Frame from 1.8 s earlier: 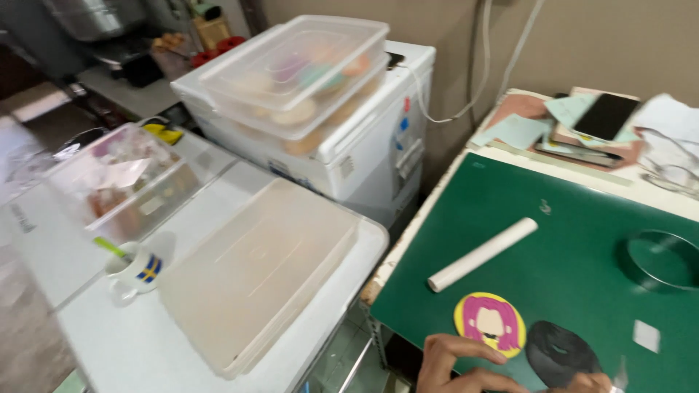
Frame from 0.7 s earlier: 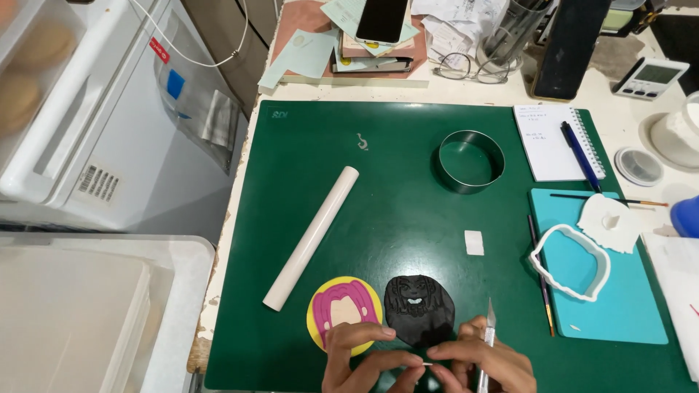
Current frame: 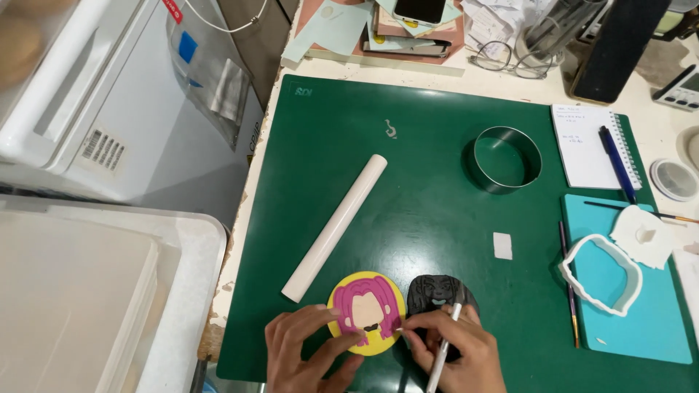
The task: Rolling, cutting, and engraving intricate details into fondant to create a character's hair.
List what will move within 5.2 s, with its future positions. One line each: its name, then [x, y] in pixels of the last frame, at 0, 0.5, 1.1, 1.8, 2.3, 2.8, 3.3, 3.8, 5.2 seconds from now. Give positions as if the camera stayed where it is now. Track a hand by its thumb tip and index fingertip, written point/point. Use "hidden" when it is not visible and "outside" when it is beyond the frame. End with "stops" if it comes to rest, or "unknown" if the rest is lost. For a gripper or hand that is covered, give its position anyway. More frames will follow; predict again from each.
silver craft knife: [443, 349] [412, 339] [409, 342] [421, 343] [424, 342] [422, 343] [423, 350] [431, 352] [525, 311]
tiny beige fondant strip: [400, 329] [366, 330] [364, 329] [368, 327] [368, 327] [368, 327] hidden hidden hidden
left hand: [367, 355]/[361, 334] [371, 371]/[361, 335] [372, 364]/[360, 333] [375, 368]/[363, 334] [373, 364]/[362, 334] [373, 364]/[364, 331] [371, 365]/[365, 335] [373, 362]/[364, 330] [375, 357]/[362, 313]
right hand: [403, 335]/[403, 327] [375, 331]/[376, 328] [373, 333]/[375, 325] [388, 338]/[378, 331] [393, 335]/[381, 324] [397, 341]/[379, 325] [396, 335]/[391, 325] [392, 333]/[387, 332] [484, 306]/[480, 299]

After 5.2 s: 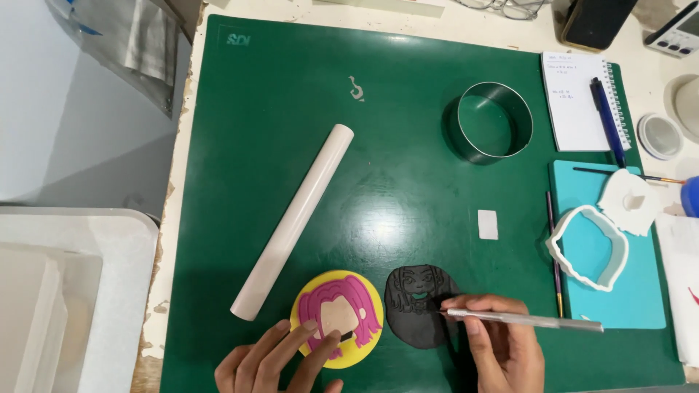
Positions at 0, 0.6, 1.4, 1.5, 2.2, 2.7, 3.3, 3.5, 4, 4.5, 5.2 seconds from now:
silver craft knife: [518, 319] [500, 320] [496, 325] [496, 325] [501, 327] [482, 354] [444, 359] [443, 360] [442, 363] [443, 364] [462, 357]
left hand: [347, 380]/[329, 328] [343, 377]/[324, 329] [341, 373]/[323, 328] [341, 373]/[322, 328] [340, 371]/[320, 326] [342, 373]/[323, 326] [343, 359]/[311, 330] [342, 355]/[307, 329] [340, 349]/[300, 330] [343, 372]/[322, 328] [346, 378]/[321, 326]
right hand: [471, 313]/[465, 304] [452, 312]/[452, 304] [447, 314]/[450, 308] [447, 314]/[451, 308] [453, 317]/[456, 311] [463, 342]/[460, 332] [446, 374]/[443, 345] [447, 377]/[443, 346] [449, 366]/[440, 340] [448, 369]/[441, 343] [456, 360]/[448, 337]

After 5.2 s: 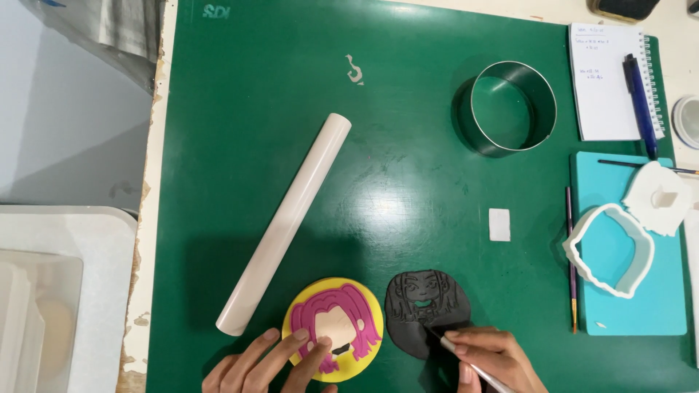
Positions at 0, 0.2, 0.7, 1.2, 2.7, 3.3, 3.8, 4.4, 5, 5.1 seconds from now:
silver craft knife: [470, 364] [477, 364] [547, 339] [524, 345] [520, 323] [541, 363] [469, 369] [461, 366] [466, 377] [474, 383]
right hand: [462, 366]/[454, 342] [467, 360]/[458, 341] [496, 329]/[494, 325] [473, 335]/[473, 327] [478, 323]/[472, 314] [474, 342]/[492, 338] [461, 358]/[441, 339] [453, 347]/[447, 353] [451, 358]/[431, 319] [463, 362]/[441, 324]

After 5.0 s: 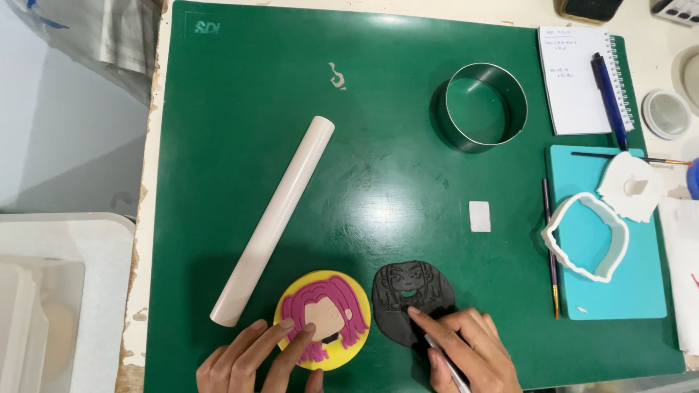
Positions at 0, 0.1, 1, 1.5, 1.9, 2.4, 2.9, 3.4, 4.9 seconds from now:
silver craft knife: [446, 360] [453, 365] [633, 376] [600, 363] [504, 296] [496, 289] [492, 289] [494, 286] [450, 358]
right hand: [431, 342]/[413, 308] [442, 346]/[422, 312] [609, 331]/[600, 303] [546, 337]/[548, 320] [464, 306]/[453, 296] [456, 302]/[452, 286] [454, 302]/[451, 287] [455, 300]/[454, 284] [436, 353]/[436, 332]

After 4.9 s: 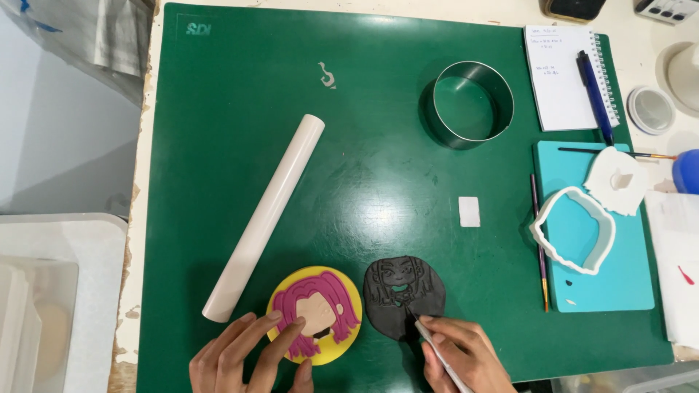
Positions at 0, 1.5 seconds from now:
silver craft knife: [439, 354] [490, 354]
right hand: [425, 349]/[426, 328] [451, 336]/[449, 327]

